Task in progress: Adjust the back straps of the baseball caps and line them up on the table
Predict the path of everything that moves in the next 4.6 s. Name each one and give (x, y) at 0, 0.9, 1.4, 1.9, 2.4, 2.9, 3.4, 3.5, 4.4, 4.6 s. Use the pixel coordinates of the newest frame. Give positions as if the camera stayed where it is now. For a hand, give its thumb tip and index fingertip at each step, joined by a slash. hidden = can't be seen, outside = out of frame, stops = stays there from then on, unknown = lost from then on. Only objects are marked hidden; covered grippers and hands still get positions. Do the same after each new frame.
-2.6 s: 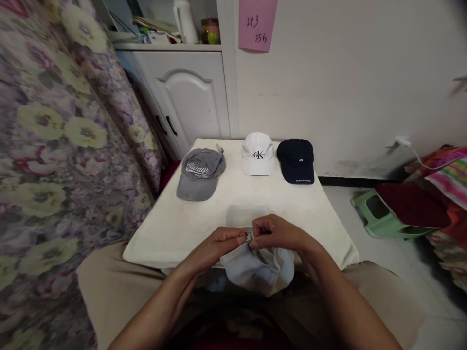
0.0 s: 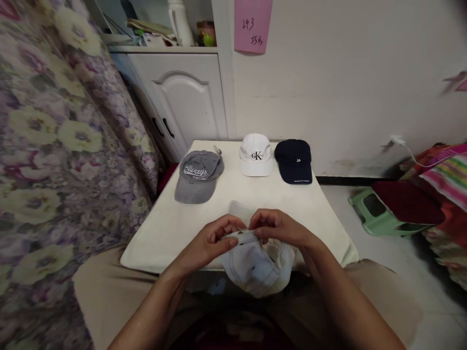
left hand: (242, 239)/(245, 230) (248, 251)/(247, 226) (246, 240)/(245, 228) (248, 240)/(249, 231) (251, 239)/(250, 230) (248, 237)/(249, 229) (246, 239)/(248, 231) (247, 239)/(249, 231) (248, 241)/(247, 232) (249, 243)/(249, 234)

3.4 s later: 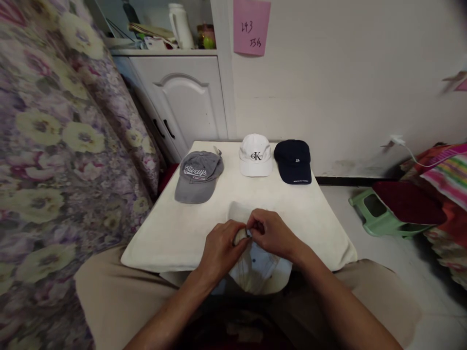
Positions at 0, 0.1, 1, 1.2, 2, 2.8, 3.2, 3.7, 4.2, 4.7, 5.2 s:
left hand: (244, 238)/(247, 230) (245, 238)/(248, 230) (246, 240)/(246, 232) (247, 242)/(247, 233) (245, 239)/(243, 232) (240, 241)/(240, 245) stops
right hand: (257, 232)/(251, 233) (256, 233)/(251, 233) (252, 233)/(250, 231) (256, 232)/(252, 233) (250, 236)/(251, 231) (253, 242)/(248, 234) (252, 242)/(250, 236) (251, 238)/(250, 235) stops

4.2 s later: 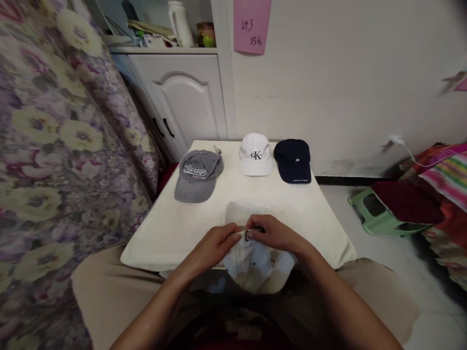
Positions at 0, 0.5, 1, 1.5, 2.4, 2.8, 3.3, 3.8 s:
left hand: (242, 233)/(240, 244) (242, 233)/(240, 243) (243, 233)/(239, 244) (244, 235)/(244, 243) (251, 233)/(246, 242) (252, 235)/(250, 241) (251, 240)/(250, 248) (247, 234)/(243, 241)
right hand: (249, 237)/(249, 235) (248, 238)/(250, 236) (248, 237)/(249, 237) (246, 239)/(250, 237) (253, 238)/(254, 237) (253, 238)/(256, 238) (254, 239)/(258, 240) (265, 246)/(262, 240)

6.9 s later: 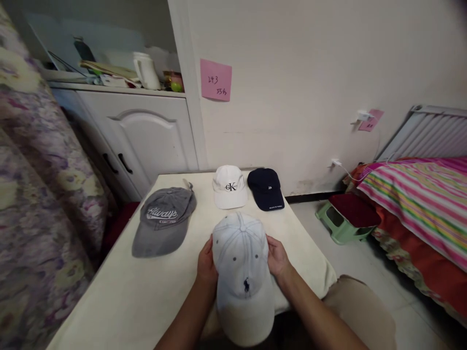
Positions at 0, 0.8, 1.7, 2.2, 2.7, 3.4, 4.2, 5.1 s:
light blue baseball cap: (243, 275) (247, 271) (245, 272) (270, 257) (294, 246) (293, 245) (291, 245) (295, 247)
right hand: (263, 235)/(256, 234) (268, 239)/(263, 238) (279, 315)/(273, 305) (308, 297)/(304, 289) (325, 279)/(320, 278) (328, 280)/(330, 272) (330, 260)/(318, 259) (314, 242)/(312, 238)

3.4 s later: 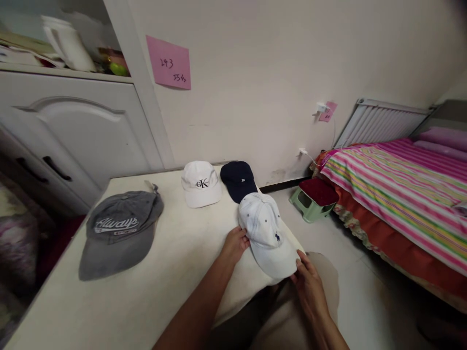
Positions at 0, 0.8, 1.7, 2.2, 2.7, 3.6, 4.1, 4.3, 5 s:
gray "Always" baseball cap: (120, 232) (120, 232) (120, 232) (120, 232) (120, 232) (120, 232) (120, 232) (120, 232) (107, 209)
left hand: (249, 226)/(250, 225) (248, 224)/(250, 223) (248, 230)/(243, 222) (246, 228)/(239, 219) (255, 247)/(245, 231) (165, 282)/(160, 272) (127, 291)/(119, 284) (124, 288)/(118, 282) (84, 231)/(79, 220)
right hand: (298, 259)/(299, 252) (298, 241)/(289, 243) (285, 228)/(283, 225) (288, 231)/(286, 228) (293, 229)/(291, 227) (224, 290)/(221, 289) (207, 293)/(205, 296) stops

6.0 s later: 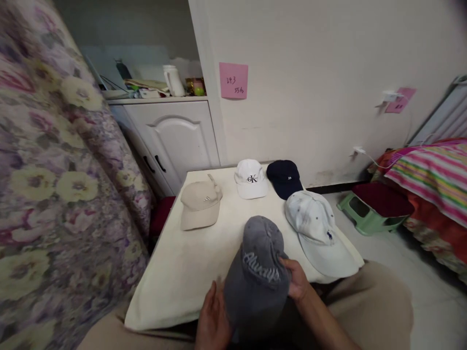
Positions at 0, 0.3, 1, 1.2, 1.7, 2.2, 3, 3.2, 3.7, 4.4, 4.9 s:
gray "Always" baseball cap: (257, 276) (259, 288) (257, 247) (260, 274) (270, 327) (270, 331) (269, 335) (266, 331) (262, 322) (267, 321) (261, 322)
left hand: (220, 282)/(231, 275) (226, 273)/(232, 263) (203, 240)/(207, 228) (213, 262)/(220, 259) (239, 297)/(239, 301) (238, 298)/(245, 290) (248, 288)/(249, 285) (247, 281)/(246, 273) (246, 260)/(245, 267) (244, 264)/(246, 251) (240, 268)/(238, 258)
right hand: (277, 260)/(267, 262) (285, 284)/(269, 271) (308, 212)/(296, 217) (301, 250)/(287, 243) (312, 315)/(282, 297) (298, 293)/(290, 291) (252, 280)/(254, 278) (248, 275)/(250, 271) (249, 255)/(254, 263) (243, 249)/(252, 256) (253, 238)/(251, 251)

